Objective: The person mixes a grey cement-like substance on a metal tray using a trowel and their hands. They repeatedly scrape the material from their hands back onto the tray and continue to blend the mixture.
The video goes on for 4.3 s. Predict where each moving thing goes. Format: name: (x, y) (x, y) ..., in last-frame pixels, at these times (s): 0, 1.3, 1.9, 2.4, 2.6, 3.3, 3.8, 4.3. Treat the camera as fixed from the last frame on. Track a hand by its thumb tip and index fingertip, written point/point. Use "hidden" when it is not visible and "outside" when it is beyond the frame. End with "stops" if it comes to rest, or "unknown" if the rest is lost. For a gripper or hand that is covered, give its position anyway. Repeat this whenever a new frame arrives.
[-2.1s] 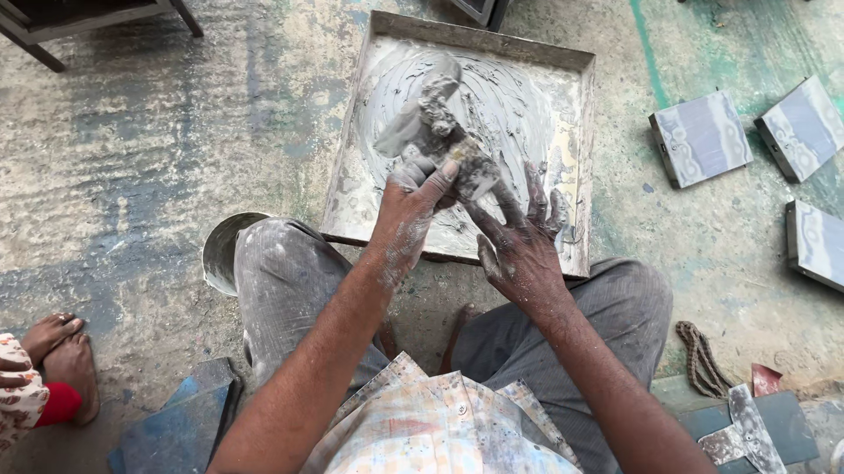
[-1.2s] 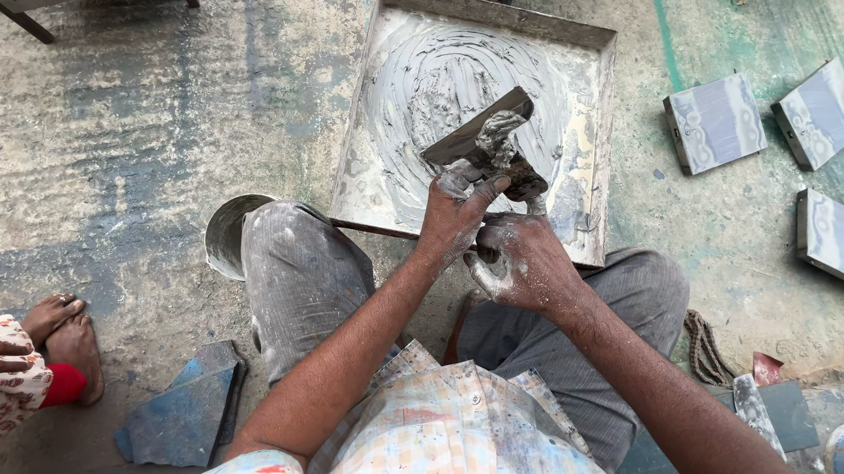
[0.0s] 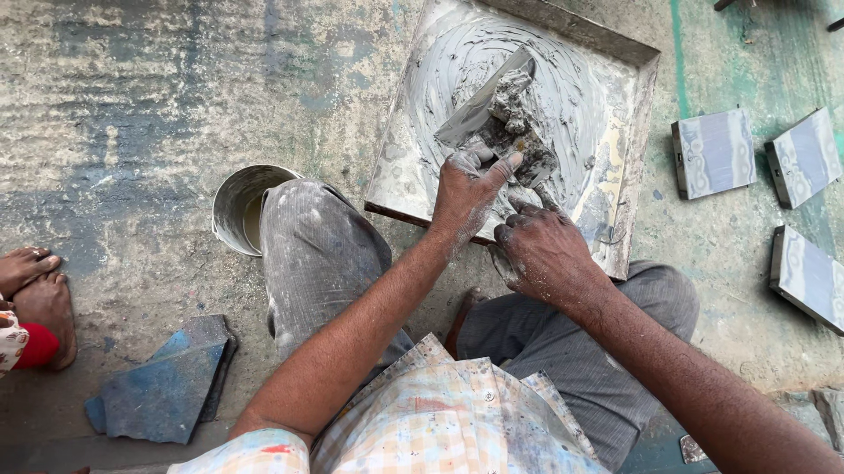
metal putty scraper: (505, 118) (481, 137) (503, 195) (430, 112) (469, 108) (560, 137) (590, 149) (445, 101)
left hand: (518, 160)/(499, 175) (492, 169)/(485, 185) (494, 210)/(502, 209) (450, 144)/(452, 156) (484, 151)/(475, 170) (536, 177)/(522, 171) (557, 190)/(550, 177) (457, 145)/(442, 171)
right hand: (517, 267)/(515, 246) (513, 238)/(511, 192) (551, 204)/(522, 143) (480, 246)/(473, 201) (478, 254)/(482, 220) (494, 253)/(498, 238) (495, 248)/(504, 228) (498, 214)/(501, 159)

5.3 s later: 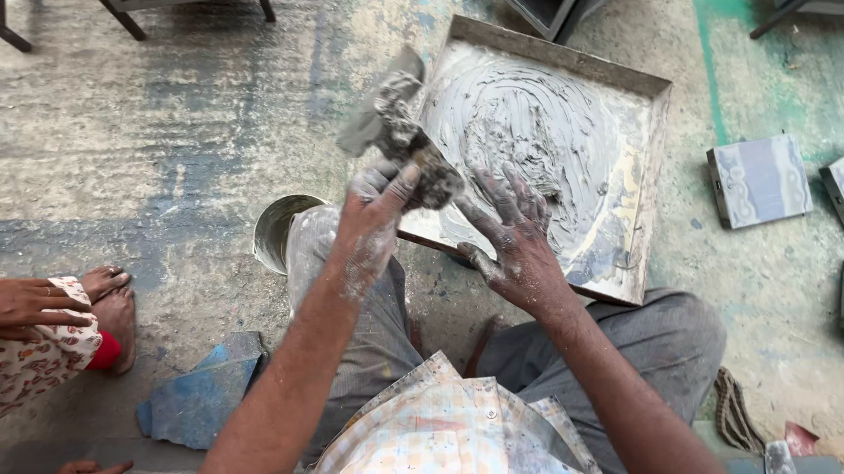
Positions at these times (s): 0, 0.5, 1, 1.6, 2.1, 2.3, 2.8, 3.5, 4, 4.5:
metal putty scraper: (400, 132) (464, 130) (436, 146) (491, 195) (544, 227) (569, 210) (525, 209) (525, 223) (439, 136) (498, 196)
left hand: (416, 169)/(414, 170) (476, 178)/(472, 169) (454, 183)/(461, 162) (484, 219)/(497, 205) (533, 255)/(544, 243) (545, 252)/(556, 247) (513, 247)/(537, 238) (510, 252)/(523, 247) (463, 179)/(444, 213) (522, 236)/(521, 229)
right hand: (465, 251)/(462, 202) (470, 273)/(477, 258) (716, 326)/(662, 208) (754, 333)/(659, 203) (780, 318)/(666, 189) (686, 279)/(679, 179) (757, 313)/(659, 168) (653, 255)/(578, 166) (645, 259)/(573, 164) (635, 246)/(570, 143)

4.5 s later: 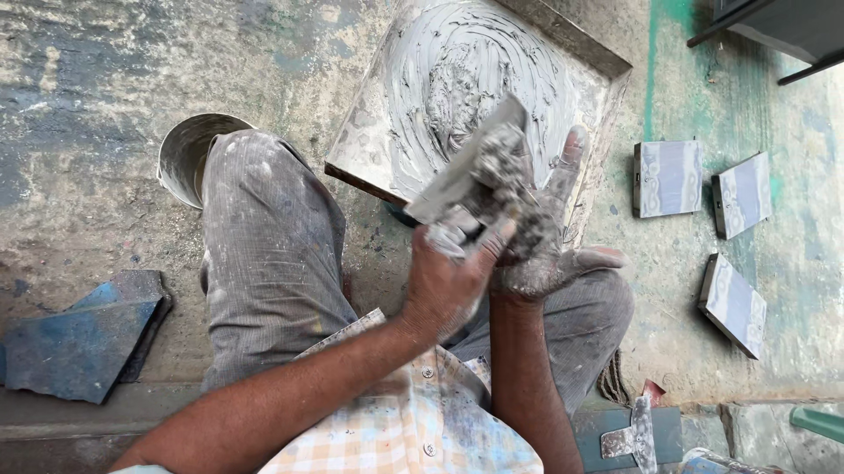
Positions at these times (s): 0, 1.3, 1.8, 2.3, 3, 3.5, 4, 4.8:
metal putty scraper: (491, 178) (527, 198) (497, 188) (449, 135) (450, 137) (446, 135) (508, 211) (445, 188)
left hand: (510, 229)/(507, 218) (545, 239)/(544, 245) (513, 234)/(503, 242) (464, 175)/(462, 181) (457, 183)/(460, 185) (452, 177)/(457, 173) (498, 235)/(513, 237) (434, 211)/(445, 206)
right hand: (629, 262)/(574, 133) (646, 235)/(655, 157) (678, 240)/(661, 149) (629, 231)/(657, 172) (564, 222)/(651, 179) (575, 227)/(653, 180) (543, 188)/(528, 123) (552, 201)/(594, 148)

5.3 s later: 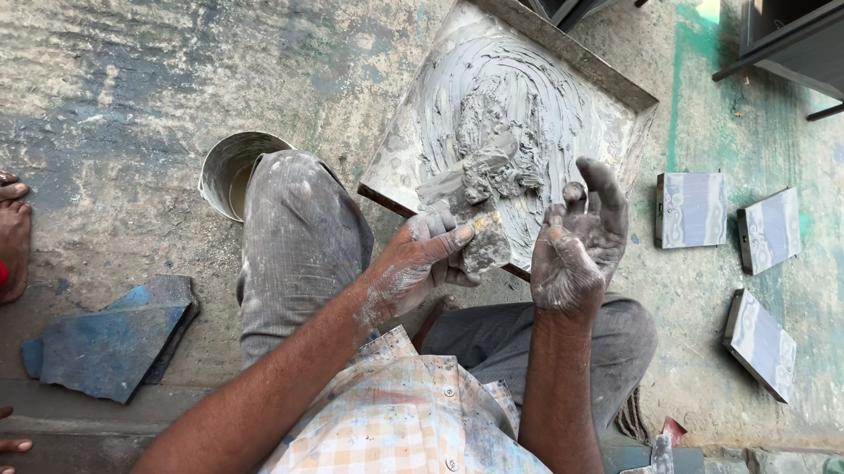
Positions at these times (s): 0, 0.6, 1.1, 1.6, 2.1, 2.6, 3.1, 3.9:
metal putty scraper: (476, 200) (488, 229) (454, 209) (481, 221) (446, 207) (476, 219) (469, 214) (571, 213)
left hand: (464, 235)/(472, 228) (471, 258)/(483, 253) (442, 240)/(457, 237) (469, 255)/(477, 262) (434, 239)/(450, 237) (461, 248)/(474, 246) (452, 229)/(464, 225) (439, 170)/(453, 157)
right hand: (554, 239)/(593, 175) (538, 216)/(545, 159) (558, 225)/(598, 161) (533, 226)/(551, 151) (552, 205)/(548, 152) (521, 217)/(552, 156) (463, 244)/(497, 175) (557, 265)/(578, 214)

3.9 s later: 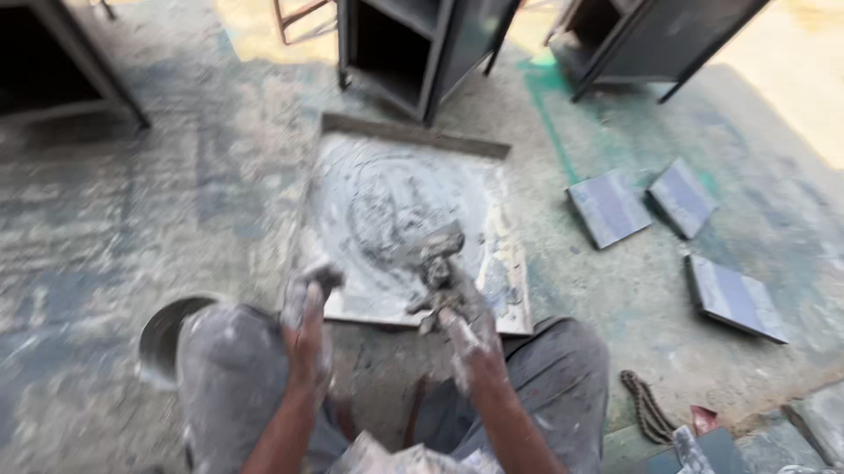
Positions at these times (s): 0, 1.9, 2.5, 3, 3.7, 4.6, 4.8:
metal putty scraper: (437, 259) hidden (346, 271) (340, 166) (306, 219) (428, 308) (455, 264)
left hand: (311, 268)/(325, 252) (325, 213)/(296, 195) (291, 242)/(336, 222) (221, 230)/(230, 223) (260, 236)/(258, 229) (266, 227)/(244, 210) (305, 223)/(280, 199)
right hand: (441, 308)/(446, 256) (334, 177)/(318, 151) (367, 305)/(342, 269) (358, 177)/(342, 166) (332, 215)/(316, 217) (444, 304)/(426, 295) (469, 268)/(447, 261)

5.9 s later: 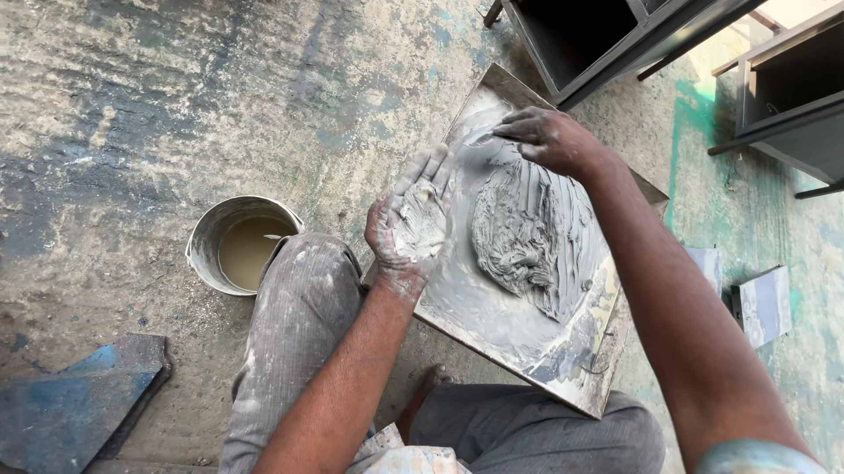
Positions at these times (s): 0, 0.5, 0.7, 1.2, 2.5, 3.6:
metal putty scraper: (497, 134) (511, 154) (554, 185) (534, 300) (600, 272) (566, 250)
left hand: (379, 193)/(429, 149) (373, 199)/(417, 159) (385, 198)/(427, 163) (416, 208)/(447, 182) (536, 239)/(563, 227) (521, 127)/(481, 101)
right hand: (519, 154)/(496, 136) (533, 160)/(523, 154) (563, 194)/(555, 190) (556, 303)/(541, 294) (609, 321)/(596, 272) (580, 266)/(574, 240)

